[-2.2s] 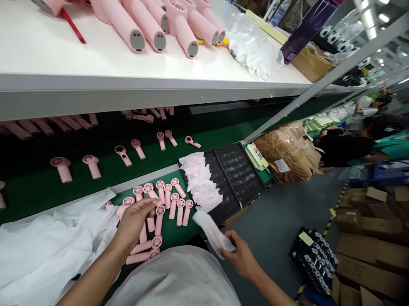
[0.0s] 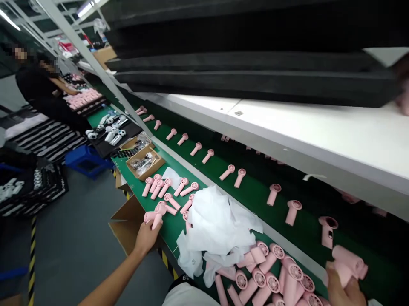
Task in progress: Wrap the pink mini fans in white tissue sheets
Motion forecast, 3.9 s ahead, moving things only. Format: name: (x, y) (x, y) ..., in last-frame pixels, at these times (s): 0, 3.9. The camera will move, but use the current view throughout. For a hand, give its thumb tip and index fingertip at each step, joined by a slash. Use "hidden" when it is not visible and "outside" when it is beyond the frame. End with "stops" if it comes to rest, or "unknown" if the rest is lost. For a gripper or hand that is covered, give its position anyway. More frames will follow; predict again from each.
bunch of pink mini fans: (155, 216) (315, 214)
bunch of pink mini fans: (347, 264) outside
left hand: (163, 221)/(161, 223) (323, 226)/(308, 226)
right hand: (327, 262)/(331, 262) outside

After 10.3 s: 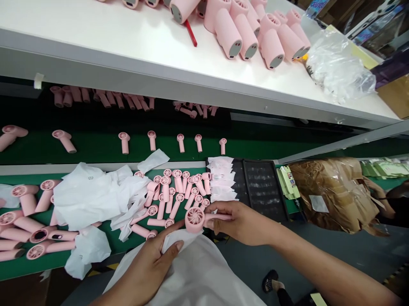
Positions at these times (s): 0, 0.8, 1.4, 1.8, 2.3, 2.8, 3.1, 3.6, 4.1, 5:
pink mini fan: (201, 219) (219, 197) (221, 184) (215, 217) (196, 233) (202, 251) (201, 248) (208, 261) (203, 261) (197, 224)
white tissue sleeve: (177, 241) (178, 220) (188, 207) (187, 236) (182, 261) (167, 280) (158, 278) (173, 282) (178, 274) (187, 199)
left hand: (182, 241)/(185, 220) (184, 219)/(173, 187) (168, 223)/(182, 223) (167, 236)/(177, 247) (162, 260)/(168, 282) (175, 251)/(180, 267) (182, 246)/(183, 258) (184, 241)/(186, 250) (173, 236)/(173, 231) (183, 207)/(177, 219)
right hand: (209, 224)/(205, 226) (201, 217)/(207, 207) (202, 196)/(207, 197) (218, 237)/(216, 223) (205, 260)/(203, 243) (212, 275)/(193, 257) (208, 277)/(189, 255) (215, 269)/(192, 260) (211, 275)/(198, 276) (194, 239)/(191, 225)

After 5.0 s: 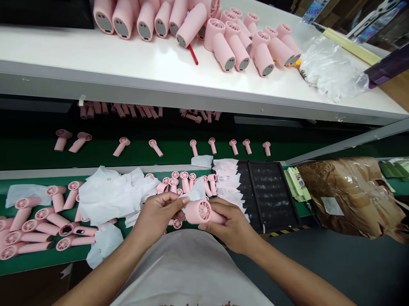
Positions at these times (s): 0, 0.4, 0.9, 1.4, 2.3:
pink mini fan: (203, 213) (200, 204) (205, 193) (192, 184) (223, 205)
white tissue sleeve: (194, 192) (188, 204) (187, 173) (179, 159) (223, 214)
left hand: (190, 198)/(185, 209) (186, 200)/(185, 209) (201, 206)/(202, 212) (192, 171)/(186, 164) (233, 213)/(227, 214)
right hand: (200, 226)/(197, 214) (199, 212)/(202, 210) (202, 198)/(205, 188) (191, 201)/(196, 186) (222, 236)/(227, 213)

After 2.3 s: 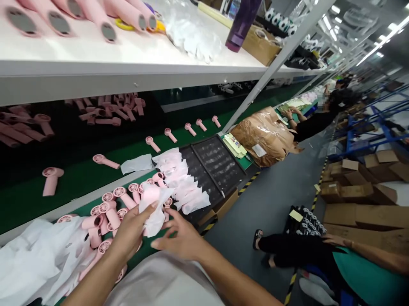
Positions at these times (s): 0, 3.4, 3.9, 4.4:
bunch of pink mini fans: hidden hidden (135, 31) (86, 3)

